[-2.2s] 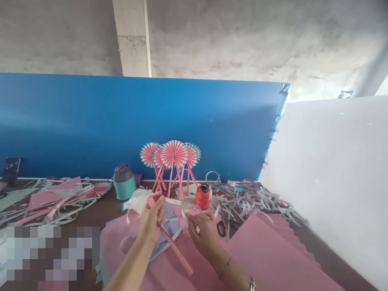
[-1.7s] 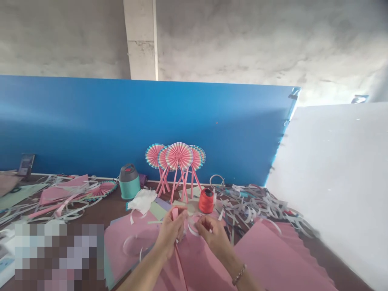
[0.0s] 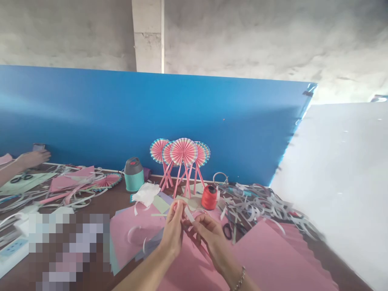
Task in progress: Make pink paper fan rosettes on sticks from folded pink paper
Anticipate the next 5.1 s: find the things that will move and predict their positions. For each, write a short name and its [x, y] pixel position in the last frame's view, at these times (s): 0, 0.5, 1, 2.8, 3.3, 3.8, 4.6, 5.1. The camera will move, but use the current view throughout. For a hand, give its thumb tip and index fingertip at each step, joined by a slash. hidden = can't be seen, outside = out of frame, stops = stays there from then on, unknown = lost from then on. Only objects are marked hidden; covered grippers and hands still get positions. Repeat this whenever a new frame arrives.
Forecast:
rolled pink paper stick: [193, 238] [195, 239] [196, 240] [198, 240] [199, 242] [195, 227] [200, 215] [199, 212]
left hand: [180, 201]/[184, 209] [183, 204]/[193, 217] [184, 205]/[192, 218] [187, 210]/[191, 221] [185, 207]/[188, 220] [183, 205]/[193, 210] [190, 205]/[189, 210] [178, 198]/[177, 202]
right hand: [195, 221]/[196, 229] [193, 224]/[195, 230] [193, 226]/[195, 231] [189, 227]/[194, 232] [190, 226]/[198, 225] unknown

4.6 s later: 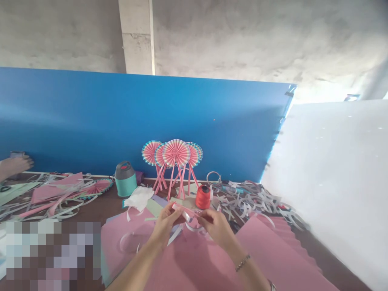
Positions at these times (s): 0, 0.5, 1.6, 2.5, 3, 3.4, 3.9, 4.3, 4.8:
rolled pink paper stick: [194, 216] [193, 213] [190, 208] [198, 235] [190, 213] [177, 196] [195, 226] [195, 221] [195, 225]
left hand: [183, 207]/[183, 211] [172, 200]/[171, 204] unknown
right hand: [196, 217]/[198, 223] [206, 210]/[206, 223] [208, 215]/[203, 216] [189, 232]/[198, 241] [197, 226]/[204, 233] [210, 211]/[213, 218] [189, 231]/[188, 232] [196, 227]/[196, 231] [200, 232]/[198, 234]

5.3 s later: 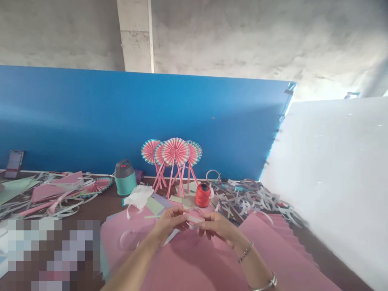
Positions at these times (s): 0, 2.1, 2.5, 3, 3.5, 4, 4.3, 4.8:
rolled pink paper stick: [194, 218] [177, 202] hidden hidden hidden hidden hidden hidden
flat pink paper sheet: hidden [194, 265] [196, 239] [190, 221] [193, 224] [193, 213] [185, 218] [187, 222]
left hand: [189, 214]/[189, 213] outside [166, 211]/[168, 208] [177, 239]/[189, 232] [178, 251]/[183, 248] [154, 216]/[162, 207] [130, 210]/[129, 200] [181, 255]/[181, 249]
right hand: [196, 225]/[194, 228] [201, 224]/[196, 222] [226, 212]/[221, 216] [227, 229]/[220, 214] [207, 246]/[205, 251] [231, 221]/[229, 220] [208, 242]/[202, 244] [206, 245]/[201, 250]

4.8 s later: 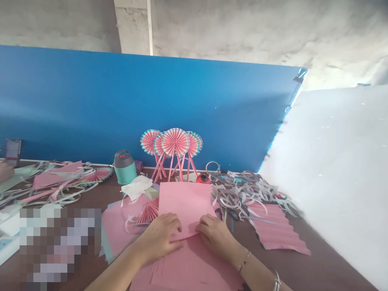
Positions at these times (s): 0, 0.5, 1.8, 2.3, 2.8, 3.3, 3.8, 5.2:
left hand: [180, 240]/[179, 235] [171, 230]/[169, 237] [166, 232]/[170, 234] [161, 243]/[192, 234] [160, 242]/[190, 234] [158, 237]/[189, 234] [168, 234]/[190, 233] [182, 259]/[187, 237]
right hand: [204, 231]/[199, 236] [207, 230]/[210, 237] [206, 228]/[213, 234] [207, 227]/[216, 234] [211, 229]/[217, 234] [214, 228]/[218, 220] [200, 245]/[201, 251] [200, 250]/[191, 241]

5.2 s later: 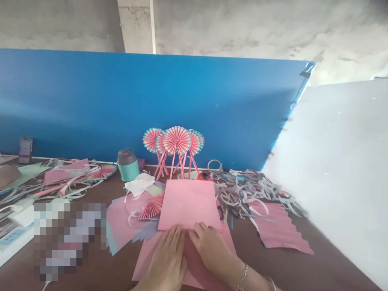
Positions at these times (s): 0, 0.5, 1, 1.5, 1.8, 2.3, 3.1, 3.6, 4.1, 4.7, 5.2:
left hand: [182, 253]/[187, 232] [166, 248]/[172, 232] [164, 231]/[168, 239] [175, 228]/[175, 237] [173, 228]/[176, 234] [174, 224]/[177, 231] [176, 238]/[186, 232] [164, 235]/[168, 240] [169, 230]/[173, 238] [170, 230]/[175, 237] [172, 224]/[176, 231]
right hand: [200, 246]/[191, 237] [228, 243]/[222, 246] [210, 232]/[210, 238] [211, 232]/[210, 235] [211, 230]/[210, 235] [211, 227]/[210, 233] [204, 233]/[205, 239] [218, 232]/[217, 241] [218, 233]/[215, 237] [217, 230]/[214, 237] [215, 224]/[216, 233]

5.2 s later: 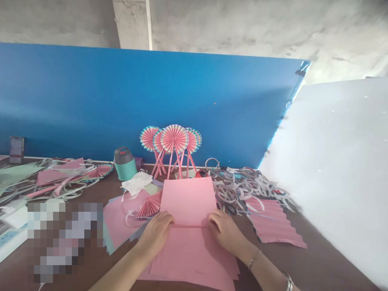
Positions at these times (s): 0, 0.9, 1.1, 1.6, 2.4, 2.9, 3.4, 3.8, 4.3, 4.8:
left hand: [170, 222]/[174, 229] [164, 231]/[174, 229] [166, 228]/[173, 232] [167, 228]/[174, 231] [167, 227]/[172, 234] [170, 225]/[175, 231] [166, 234]/[182, 223] [171, 236]/[183, 224] [161, 232]/[171, 235] [168, 226]/[174, 230]
right hand: [213, 221]/[213, 230] [211, 226]/[211, 233] [211, 227]/[209, 232] [215, 227]/[206, 228] [214, 228]/[210, 232] [214, 227]/[207, 231] [210, 233]/[201, 227] [208, 233]/[197, 225] [213, 231]/[208, 234] [213, 227]/[206, 230]

